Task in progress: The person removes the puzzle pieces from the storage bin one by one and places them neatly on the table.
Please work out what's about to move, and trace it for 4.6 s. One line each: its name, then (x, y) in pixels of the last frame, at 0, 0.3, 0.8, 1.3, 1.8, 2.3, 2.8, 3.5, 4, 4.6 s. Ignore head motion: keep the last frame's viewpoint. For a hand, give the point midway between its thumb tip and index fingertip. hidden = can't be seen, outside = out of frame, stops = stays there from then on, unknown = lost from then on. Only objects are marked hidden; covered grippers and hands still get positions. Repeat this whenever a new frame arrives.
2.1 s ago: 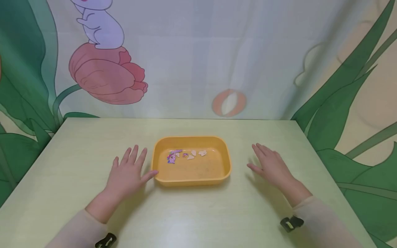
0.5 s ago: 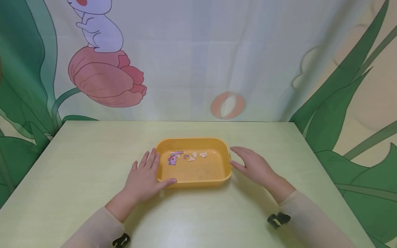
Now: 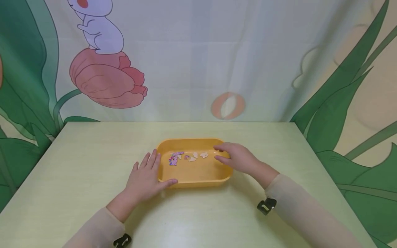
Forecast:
small purple puzzle piece with white back: (203, 155) (203, 155) (203, 155) (203, 155) (203, 155) (203, 156) (201, 160) (194, 159) (197, 153) (202, 151)
left hand: (170, 163) (169, 163) (161, 166) (161, 163) (160, 167) stops
right hand: (214, 151) (207, 150) (198, 147) (193, 149) (201, 152) (202, 154) (202, 158) (195, 158) (197, 151) (203, 150)

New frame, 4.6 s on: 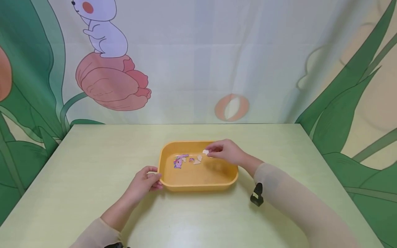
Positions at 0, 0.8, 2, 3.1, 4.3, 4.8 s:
small purple puzzle piece with white back: (205, 152) (213, 151) (228, 148) (252, 151) (257, 155) (255, 155)
right hand: (206, 152) (213, 150) (226, 147) (249, 150) (254, 150) (252, 149)

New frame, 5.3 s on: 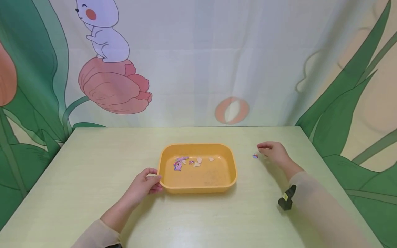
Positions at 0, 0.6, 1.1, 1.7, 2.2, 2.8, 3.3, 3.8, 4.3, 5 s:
pink and purple puzzle piece with white back: (196, 165) (196, 165) (196, 165) (196, 165) (196, 165) (197, 166) (197, 166) (197, 163) (200, 161) (216, 153)
right hand: (253, 145) (230, 144) (208, 148) (198, 154) (197, 160) (197, 164) (196, 165) (197, 160) (201, 156) (215, 150)

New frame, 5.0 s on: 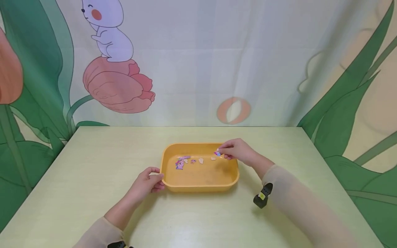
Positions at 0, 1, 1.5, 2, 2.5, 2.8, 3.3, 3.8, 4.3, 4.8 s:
pink and purple puzzle piece with white back: (218, 153) (231, 152) (237, 152) (248, 152) (260, 153) (263, 154) stops
right hand: (217, 149) (228, 148) (235, 147) (245, 148) (256, 149) (260, 150) (261, 153) (260, 153) (261, 153) (258, 148)

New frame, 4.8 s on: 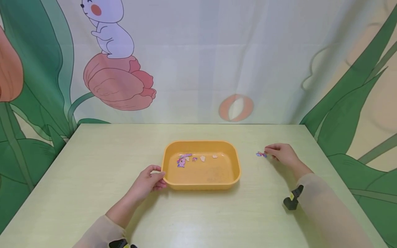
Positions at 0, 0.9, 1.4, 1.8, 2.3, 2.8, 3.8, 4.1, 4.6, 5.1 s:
green puzzle piece with white back: (202, 158) (202, 158) (202, 158) (203, 158) (203, 162) (201, 159) (209, 152) (216, 150) (224, 150) (231, 151)
right hand: (260, 147) (219, 147) (205, 152) (203, 156) (202, 160) (202, 157) (211, 149) (217, 148) (224, 148) (231, 148)

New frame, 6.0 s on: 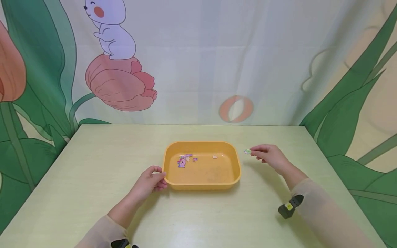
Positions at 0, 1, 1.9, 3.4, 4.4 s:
green puzzle piece with white back: (247, 152) (267, 151) (271, 156) stops
right hand: (246, 149) (265, 148) (268, 153) (259, 148) (230, 146)

